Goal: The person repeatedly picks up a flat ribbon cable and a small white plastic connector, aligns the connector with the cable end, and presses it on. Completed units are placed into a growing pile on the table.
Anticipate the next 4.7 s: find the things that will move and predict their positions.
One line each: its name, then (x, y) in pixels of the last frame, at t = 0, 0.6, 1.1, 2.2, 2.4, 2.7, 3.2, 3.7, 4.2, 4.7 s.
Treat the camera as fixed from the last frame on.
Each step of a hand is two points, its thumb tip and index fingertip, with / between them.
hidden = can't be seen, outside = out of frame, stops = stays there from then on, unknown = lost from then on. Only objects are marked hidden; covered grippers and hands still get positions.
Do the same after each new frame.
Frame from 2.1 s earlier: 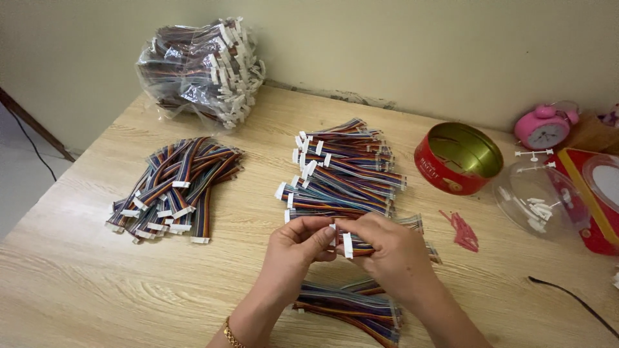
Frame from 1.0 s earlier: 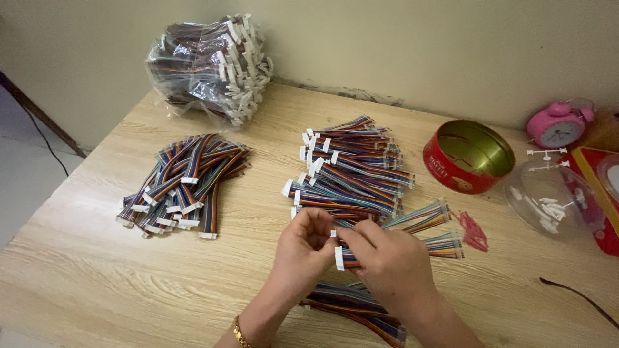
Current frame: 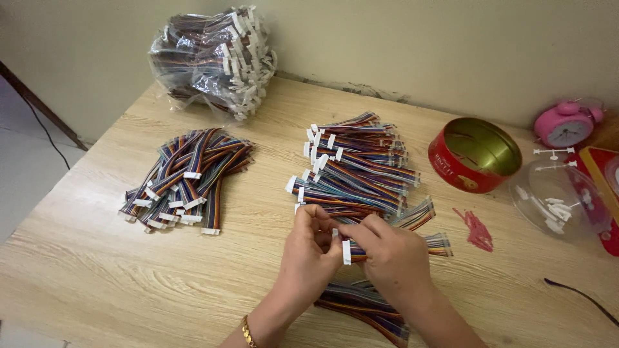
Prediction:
rainbow ribbon cable with white connector: (361, 251) (359, 252) (359, 250) (356, 256) (356, 256) (361, 254) (365, 251) (367, 248) (375, 248) (376, 246)
rainbow ribbon cable with white connector: (392, 223) (392, 223) (386, 225) (380, 220) (381, 220) (384, 220) (385, 221) (386, 222) (390, 229) (385, 229)
left hand: (339, 236)/(328, 217) (337, 235)/(327, 220) (335, 232)/(325, 217) (332, 234)/(325, 224) (332, 235)/(323, 222) (334, 235)/(322, 215) (340, 239)/(330, 217) (336, 234)/(326, 216) (338, 230)/(335, 217) (342, 232)/(344, 224)
right hand: (364, 243)/(345, 226) (361, 247)/(342, 226) (365, 251)/(337, 222) (355, 245)/(341, 230) (354, 247)/(339, 231) (361, 253)/(339, 228) (363, 254)/(343, 228) (369, 256)/(344, 224) (359, 258)/(349, 225) (361, 256)/(348, 224)

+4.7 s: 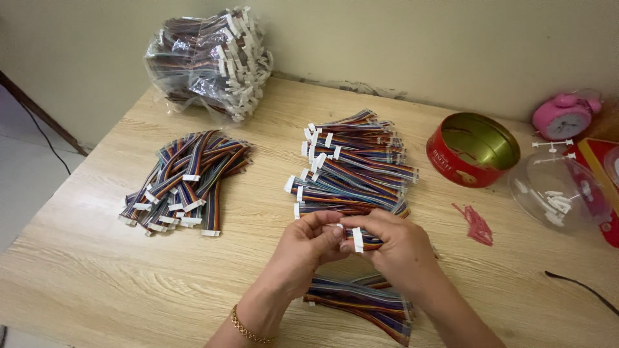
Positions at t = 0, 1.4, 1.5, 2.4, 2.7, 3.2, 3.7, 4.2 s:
rainbow ribbon cable with white connector: (372, 241) (403, 251) (403, 251) (399, 254) (402, 253) (457, 206) (479, 195) (480, 203)
rainbow ribbon cable with white connector: (377, 222) (382, 224) (382, 225) (378, 226) (378, 225) (344, 248) stops
left hand: (338, 228)/(341, 220) (344, 236)/(350, 230) (342, 236)/(347, 229) (342, 234)/(347, 229) (343, 236)/(349, 229) (321, 251)/(316, 237) (330, 177)/(317, 153) (324, 165)/(318, 159)
right hand: (358, 251)/(345, 219) (356, 243)/(374, 248) (357, 244)/(372, 247) (355, 246)/(368, 251) (356, 245)/(365, 249) (438, 202)/(436, 205) (453, 194)/(463, 187) (459, 213)/(469, 208)

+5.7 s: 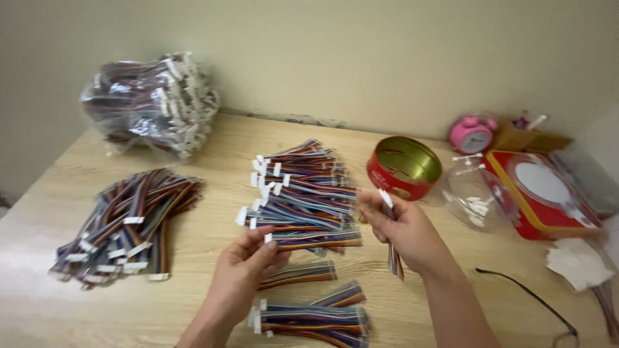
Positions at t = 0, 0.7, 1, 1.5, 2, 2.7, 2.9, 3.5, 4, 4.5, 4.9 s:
rainbow ribbon cable with white connector: (392, 234) (340, 269) (337, 268) (341, 266) (332, 258) (313, 270) (363, 231) (374, 236) (308, 272) (313, 271) (311, 276)
rainbow ribbon cable with white connector: (313, 239) (304, 246) (312, 236) (315, 234) (305, 243) (314, 244) (306, 239) (306, 235) (340, 244) (341, 242) (349, 240)
left hand: (270, 243)/(273, 231) (274, 244)/(281, 235) (272, 244)/(278, 235) (273, 245)/(278, 234) (276, 246)/(280, 236) (285, 254)/(285, 244) (268, 241)/(266, 235) (259, 234)/(257, 226) (281, 252)/(280, 243) (283, 254)/(282, 245) (287, 255)/(288, 245)
right hand: (367, 210)/(361, 197) (323, 236)/(317, 233) (311, 253)/(305, 238) (312, 258)/(306, 245) (303, 264)/(297, 236) (321, 268)/(290, 240) (347, 239)/(346, 196) (341, 236)/(344, 230) (323, 277)/(289, 236) (320, 276)/(286, 241) (316, 279)/(293, 242)

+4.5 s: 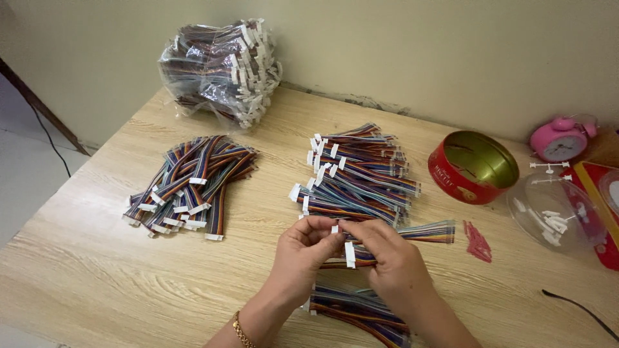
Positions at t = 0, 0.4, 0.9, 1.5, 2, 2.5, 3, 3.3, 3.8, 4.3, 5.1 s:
rainbow ribbon cable with white connector: (368, 256) (365, 261) (361, 266) (353, 271) (351, 269) (350, 273) (358, 268) (356, 267) (370, 254) (377, 245) (407, 269)
left hand: (338, 234)/(336, 226) (341, 236)/(343, 227) (342, 244)/(341, 227) (340, 245)/(329, 236) (337, 241)/(325, 232) (334, 252)/(327, 236) (339, 239)/(324, 226) (335, 243)/(325, 229) (338, 236)/(334, 228) (335, 235)/(339, 224) (348, 252)/(352, 243)
right hand: (373, 263)/(345, 222) (368, 265)/(351, 224) (362, 267)/(351, 231) (356, 266)/(343, 239) (353, 272)/(340, 235) (351, 264)/(340, 239) (360, 262)/(339, 229) (361, 264)/(338, 230) (360, 264)/(349, 225) (364, 253)/(372, 250) (360, 260)/(380, 266)

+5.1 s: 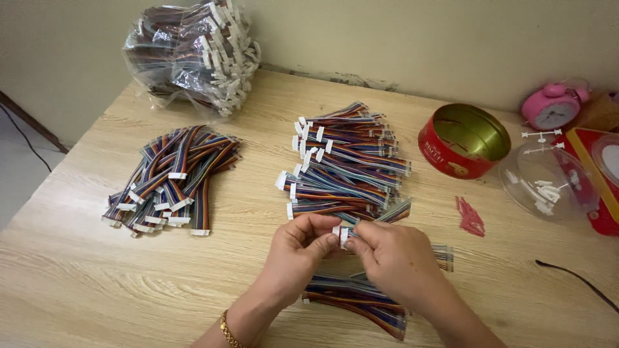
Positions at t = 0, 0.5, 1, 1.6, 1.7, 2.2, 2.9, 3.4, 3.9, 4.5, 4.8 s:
rainbow ribbon cable with white connector: (395, 247) (399, 246) (492, 183) (482, 192) (476, 192) (469, 190) (484, 175) (461, 189) (405, 215) (391, 221) (379, 225)
rainbow ribbon cable with white connector: (377, 219) (375, 228) (353, 260) stops
rainbow ribbon cable with white connector: hidden hidden hidden hidden hidden (339, 174) (343, 177) (353, 205) (379, 179) (398, 207) (402, 213)
left hand: (336, 235)/(339, 225) (330, 230)/(334, 219) (291, 220)/(287, 205) (308, 165)/(298, 159) (308, 168)/(297, 161) (309, 167)/(295, 155) (303, 166)/(301, 155) (321, 191)/(328, 187) (326, 195)/(332, 185) (334, 204)/(340, 196) (340, 210)/(342, 201)
right hand: (347, 242)/(367, 247) (358, 237)/(370, 247) (463, 190)/(478, 185) (457, 194)/(471, 197) (451, 192)/(469, 191) (456, 189)/(466, 193) (470, 178)/(470, 179) (440, 182)/(429, 183) (378, 218)/(374, 205) (361, 228)/(360, 207) (356, 237)/(358, 205)

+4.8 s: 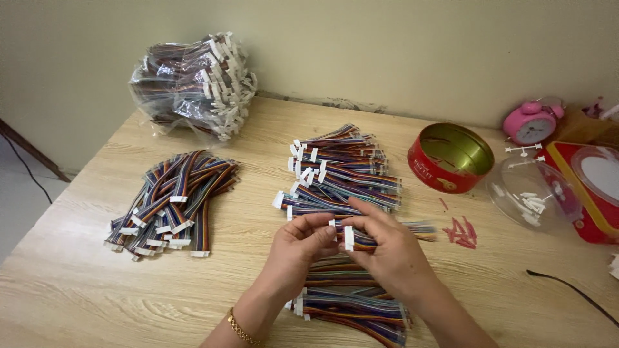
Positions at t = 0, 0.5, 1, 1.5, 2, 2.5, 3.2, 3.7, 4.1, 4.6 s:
rainbow ribbon cable with white connector: (366, 242) (383, 227) (424, 228) (355, 258) (362, 249) (370, 241) (362, 249) (351, 256) (360, 249) (360, 254)
rainbow ribbon cable with white connector: (387, 229) (351, 224) (349, 224) (382, 221) (391, 227) (399, 224) (400, 226) (386, 234) (391, 232) (391, 234)
left hand: (329, 228)/(331, 220) (322, 225)/(322, 219) (308, 206)/(309, 199) (321, 222)/(322, 215) (331, 232)/(331, 222) (332, 233)/(330, 217) (334, 237)/(336, 226) (326, 239)/(321, 218) (332, 238)/(319, 216) (329, 234)/(319, 215)
right hand: (344, 254)/(345, 223) (360, 235)/(365, 194) (396, 226)/(395, 229) (352, 264)/(336, 221) (346, 264)/(336, 225) (343, 253)/(341, 226) (352, 265)/(336, 220) (345, 270)/(330, 232) (345, 260)/(335, 224) (348, 266)/(336, 226)

